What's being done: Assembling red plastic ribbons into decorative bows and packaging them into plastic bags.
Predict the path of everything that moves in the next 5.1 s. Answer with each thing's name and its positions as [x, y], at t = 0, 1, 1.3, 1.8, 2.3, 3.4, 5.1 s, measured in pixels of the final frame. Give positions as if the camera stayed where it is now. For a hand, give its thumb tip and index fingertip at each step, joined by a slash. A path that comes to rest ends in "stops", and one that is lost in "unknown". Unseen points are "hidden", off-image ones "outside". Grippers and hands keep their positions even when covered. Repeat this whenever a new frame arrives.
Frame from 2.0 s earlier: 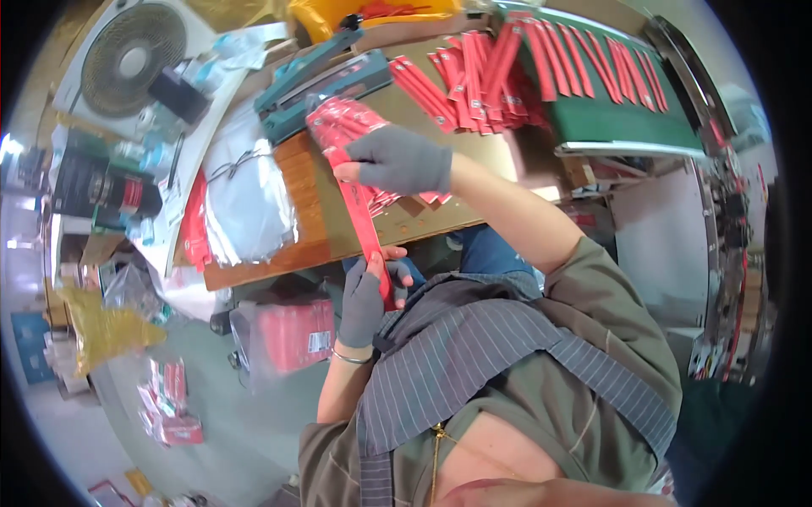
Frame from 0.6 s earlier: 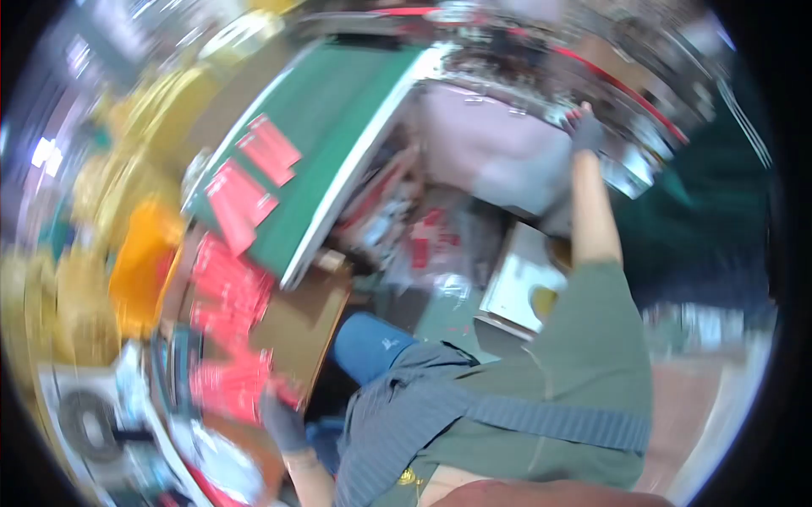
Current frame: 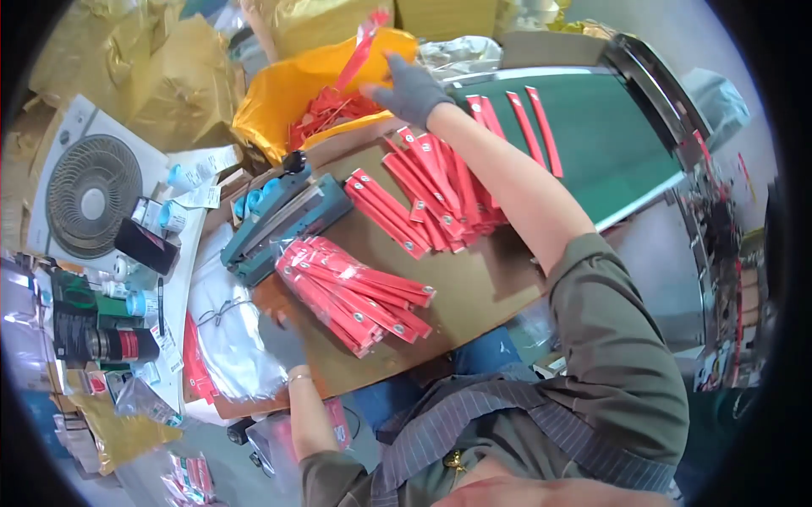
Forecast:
bundle of red sleeves: [425, 193] [425, 193] [425, 193] [425, 193] [425, 193] [415, 190] [436, 379]
left hand: [277, 318]/[269, 314] [314, 334]/[303, 330] [290, 317]/[269, 322] [297, 323]/[284, 316] [194, 370]/[189, 368] [310, 317]/[295, 311] [395, 369]/[403, 338]
right hand: [367, 95]/[380, 81] [366, 262]/[365, 228] [360, 251]/[360, 217] [347, 230]/[350, 205] [355, 319]/[354, 282] [405, 224]/[428, 176] [378, 348]/[359, 343]

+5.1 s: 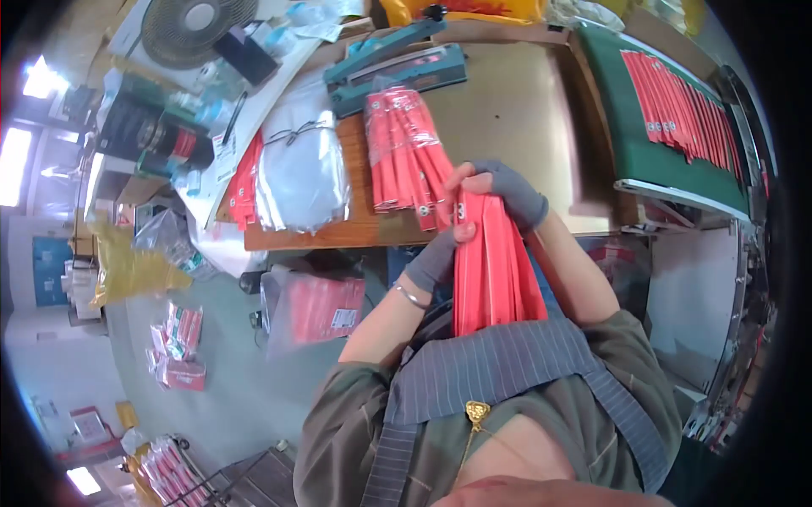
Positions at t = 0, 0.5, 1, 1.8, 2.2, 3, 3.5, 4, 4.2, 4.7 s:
clear bag of red sleeves: [406, 155] [406, 155] [406, 155] [406, 155] [406, 155] [406, 155] [406, 155] [406, 155] [393, 158] [410, 102]
bundle of red sleeves: [492, 266] [459, 277] [480, 282] [533, 145] [537, 131] [424, 151] [402, 137] [341, 145] [311, 161] [328, 189]
clear plastic bag: hidden [293, 186] [364, 172] [549, 155] [550, 138] [423, 139] [401, 135] [341, 145] [311, 161] [328, 189]
teal heat sealer: [393, 70] [393, 70] [393, 70] [393, 70] [393, 70] [386, 63] [375, 65] [390, 46] stops
left hand: [465, 226]/[477, 207] [284, 185]/[298, 189] [472, 184]/[455, 195] [450, 107]/[443, 116] [481, 85]/[484, 80] [408, 121]/[405, 111] [387, 107]/[386, 108] [325, 113]/[324, 113] [351, 156]/[336, 127] [363, 74]/[354, 89]
right hand: [467, 182]/[444, 178] [423, 195]/[406, 196] [472, 196]/[446, 181] [583, 112]/[580, 103] [594, 100]/[590, 97] [401, 13]/[417, 8] [421, 37]/[425, 38] [427, 135]/[435, 93] [405, 153]/[412, 131] [427, 52]/[432, 45]

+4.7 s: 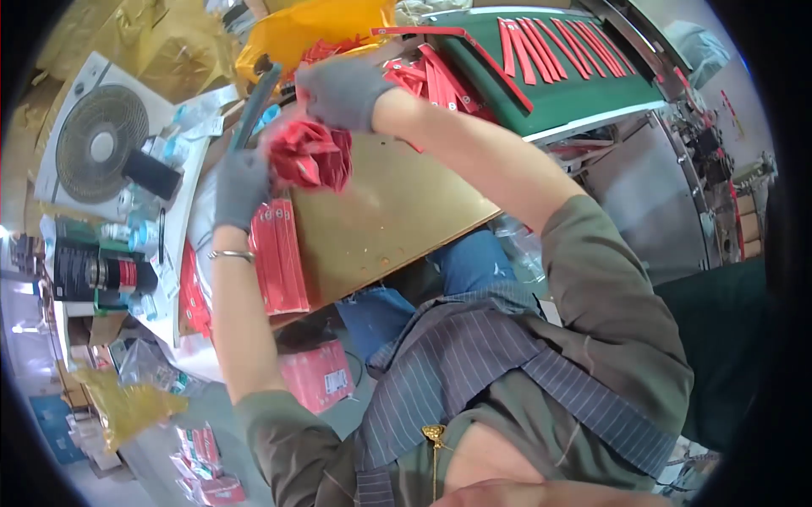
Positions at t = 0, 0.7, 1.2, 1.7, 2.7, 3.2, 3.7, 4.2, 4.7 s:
clear bag of red sleeves: [308, 155] [339, 173] [311, 197] [322, 181] [322, 193] stops
teal heat sealer: [256, 114] [256, 114] [256, 114] [273, 131] [286, 135] stops
long red strip of sleeves: [467, 43] [467, 43] [467, 43] [467, 43] [400, 2] [372, 121] [165, 268] [166, 282] [166, 282]
bundle of red sleeves: [434, 86] [434, 86] [434, 86] [434, 86] [434, 86] [434, 86] [434, 86] [426, 105] [417, 127]
left hand: [262, 144]/[259, 159] [267, 149]/[273, 154] [308, 188]/[293, 165] [294, 158]/[294, 160] [346, 178]/[328, 170] [375, 153]/[375, 161] [161, 297]/[155, 291] [290, 186]/[277, 172] [411, 88]/[400, 110]
right hand: [308, 103]/[312, 94] [360, 89]/[363, 91] [297, 137]/[305, 130] [288, 81]/[296, 76] outside [401, 121]/[391, 124] [477, 158]/[472, 161] [425, 90]/[460, 67] [407, 101]/[429, 105]

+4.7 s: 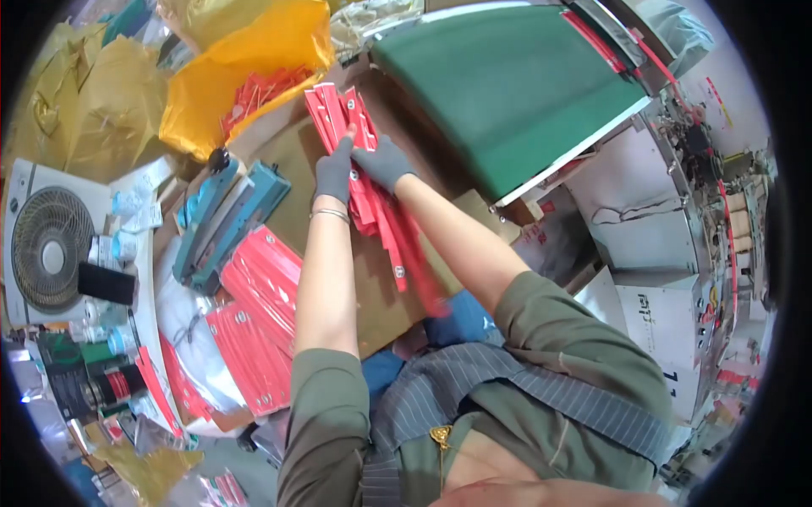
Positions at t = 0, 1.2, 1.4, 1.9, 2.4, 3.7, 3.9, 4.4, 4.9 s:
bundle of red sleeves: [365, 177] [396, 361] [415, 359] [406, 366] [393, 342] [400, 363] [395, 364] [395, 383] [399, 372]
clear plastic bag: hidden hidden hidden hidden hidden [235, 368] [239, 380] [277, 360] [384, 366]
left hand: [350, 138]/[344, 159] [374, 344]/[373, 307] [377, 357]/[381, 335] [276, 387]/[276, 378] [192, 367]/[182, 369] [226, 377]/[222, 375] [235, 368]/[240, 365] [228, 326]/[249, 331] [415, 409]/[398, 416]
right hand: [348, 152]/[375, 145] [335, 344]/[297, 280] [358, 329]/[353, 331] [349, 316]/[350, 319] [345, 291]/[348, 293] [346, 321]/[337, 312] [328, 338]/[303, 310] [331, 356]/[287, 318] [424, 379]/[399, 367]

